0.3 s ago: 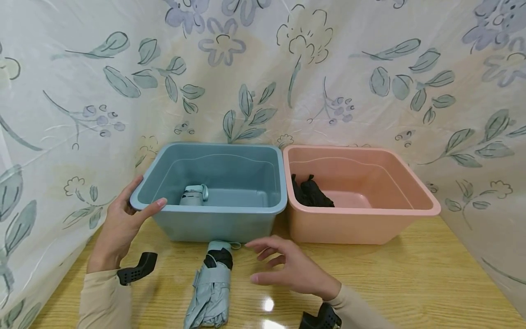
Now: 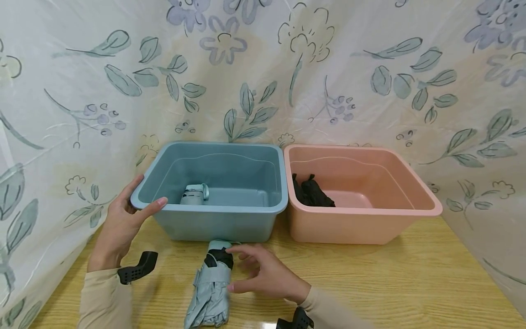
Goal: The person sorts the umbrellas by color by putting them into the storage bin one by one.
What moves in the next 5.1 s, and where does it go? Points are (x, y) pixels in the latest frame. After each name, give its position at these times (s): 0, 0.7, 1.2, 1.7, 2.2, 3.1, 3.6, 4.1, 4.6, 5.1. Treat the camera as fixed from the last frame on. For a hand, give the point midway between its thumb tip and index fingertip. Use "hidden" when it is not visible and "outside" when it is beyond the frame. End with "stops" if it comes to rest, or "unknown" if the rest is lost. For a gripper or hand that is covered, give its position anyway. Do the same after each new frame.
light blue folded umbrella: (212, 284) (209, 284) (208, 290) (217, 292) (231, 271) (223, 172) (216, 165) (211, 176) (207, 184) (206, 189)
right hand: (229, 269) (196, 281) (194, 297) (205, 300) (217, 271) (211, 160) (204, 155) (200, 169) (197, 181) (197, 190)

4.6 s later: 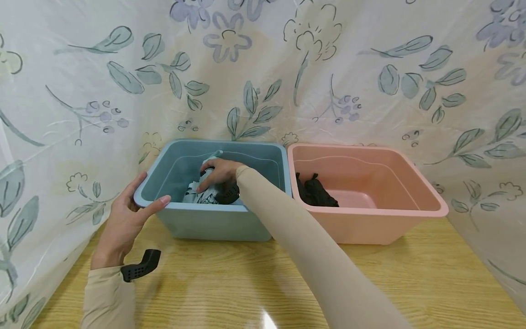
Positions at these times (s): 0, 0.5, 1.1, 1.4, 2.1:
light blue folded umbrella: (209, 184) (208, 188) (211, 196) (213, 197) hidden
right hand: (199, 181) (199, 189) (198, 192) (199, 191) (207, 198)

